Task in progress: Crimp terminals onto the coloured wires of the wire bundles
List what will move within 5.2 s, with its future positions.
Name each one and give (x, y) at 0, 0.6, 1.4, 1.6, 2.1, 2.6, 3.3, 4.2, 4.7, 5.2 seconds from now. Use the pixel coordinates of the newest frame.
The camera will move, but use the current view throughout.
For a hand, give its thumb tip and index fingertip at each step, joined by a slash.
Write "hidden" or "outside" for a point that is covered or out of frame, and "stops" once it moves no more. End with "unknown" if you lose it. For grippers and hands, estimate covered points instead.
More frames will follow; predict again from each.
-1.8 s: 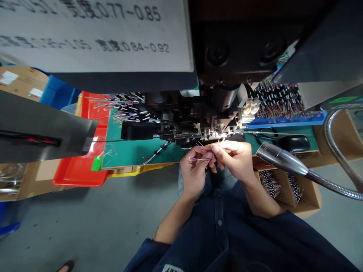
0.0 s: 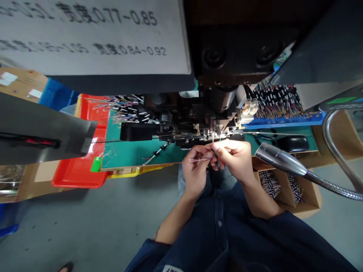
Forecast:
black-sleeved bundle of coloured wires: (214, 154) (213, 153) (214, 153) (214, 152) (214, 152) (220, 164) (303, 174) (310, 109) hidden hidden
black-sleeved bundle of coloured wires: (157, 153) (157, 153) (157, 153) (157, 153) (157, 153) (157, 153) (157, 153) (159, 150) (173, 165) (187, 180)
left hand: (211, 151)/(208, 154) (209, 150)/(205, 153) (210, 153)/(207, 154) (212, 152)/(206, 155) (212, 152)/(206, 155) (217, 166)/(210, 168) (247, 178)/(247, 176) (170, 152)/(166, 144) (167, 150)/(168, 146) (188, 171)/(185, 165)
right hand: (210, 143)/(208, 153) (212, 139)/(207, 148) (211, 141)/(209, 153) (213, 140)/(208, 151) (211, 140)/(207, 148) (225, 164)/(213, 159) (297, 173)/(294, 174) (311, 112)/(304, 108) unknown

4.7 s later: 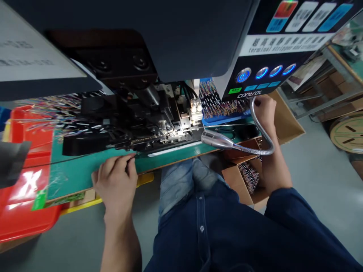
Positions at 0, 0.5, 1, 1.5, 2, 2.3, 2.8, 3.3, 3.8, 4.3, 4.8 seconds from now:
black-sleeved bundle of coloured wires: (142, 173) (160, 184) (169, 183) (174, 177) (175, 177) (179, 175) (180, 166) (177, 169) (169, 176) (181, 166) (179, 167)
left hand: (134, 159)/(136, 155) (158, 175)/(157, 171) (164, 175)/(163, 175) (170, 169)/(174, 166) (161, 161)/(169, 164) (166, 161)/(172, 165) (184, 167)/(180, 168) (182, 166)/(179, 168) (165, 161)/(168, 169) (187, 169)/(183, 171) (185, 170)/(180, 175)

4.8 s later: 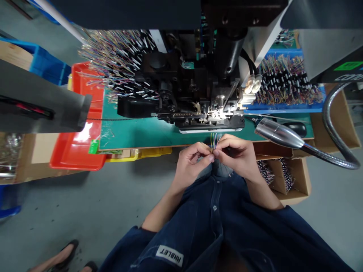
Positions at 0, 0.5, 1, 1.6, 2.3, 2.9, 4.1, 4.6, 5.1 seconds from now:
black-sleeved bundle of coloured wires: (213, 153) (213, 154) (214, 153) (209, 144) (207, 136) (210, 137) stops
left hand: (218, 157)/(210, 159) (213, 154)/(208, 158) (215, 160)/(210, 160) (210, 143)/(207, 145) (207, 132)/(204, 134) (209, 133)/(205, 135) (211, 134)/(207, 137) (208, 134)/(207, 137) (207, 133)/(206, 137)
right hand: (210, 154)/(214, 156) (212, 151)/(209, 147) (210, 143)/(209, 148) (209, 138)/(203, 140) (213, 120)/(207, 132) (210, 122)/(205, 131) (208, 124)/(204, 130) (212, 122)/(206, 132) (213, 121)/(207, 132)

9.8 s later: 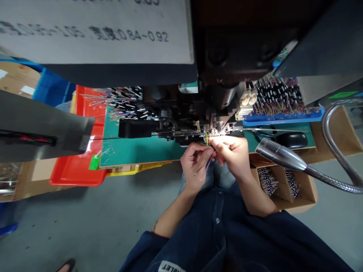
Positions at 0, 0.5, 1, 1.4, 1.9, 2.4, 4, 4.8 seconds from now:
black-sleeved bundle of coloured wires: (213, 151) (214, 150) (214, 150) (214, 152) (214, 149) (213, 152) (221, 164) (298, 120)
left hand: (210, 149)/(208, 152) (210, 148)/(206, 152) (209, 148)/(206, 152) (211, 150)/(208, 155) (209, 148)/(206, 150) (210, 149)/(207, 151) (220, 160)/(212, 159) (231, 172)/(229, 171)
right hand: (210, 139)/(206, 146) (213, 136)/(209, 147) (212, 136)/(208, 146) (211, 138)/(205, 147) (213, 135)/(209, 147) (210, 138)/(208, 145) (213, 174)/(212, 168) unknown

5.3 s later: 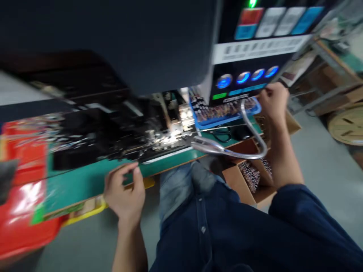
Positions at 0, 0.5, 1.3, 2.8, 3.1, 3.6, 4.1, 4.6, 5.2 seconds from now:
black-sleeved bundle of coloured wires: hidden hidden hidden (165, 181) (169, 178) (177, 180) (186, 170) (179, 185) (183, 184)
black-sleeved bundle of coloured wires: hidden hidden hidden (127, 162) (118, 163) (112, 168) (110, 162) (108, 165) (108, 165)
left hand: (138, 168)/(135, 163) (116, 151)/(116, 142) (117, 171)/(116, 164) (139, 178)/(131, 166) (128, 174)/(134, 167) (118, 175)/(119, 170) (133, 175)/(134, 164) (160, 175)/(170, 176) (178, 173)/(179, 174)
right hand: (264, 86)/(261, 98) (233, 150)/(231, 150) (193, 180)/(190, 181) (163, 191)/(171, 199) (169, 186)/(176, 194) (177, 188)/(180, 196) (186, 177)/(189, 186) (183, 192)/(186, 203) (186, 186)/(189, 195)

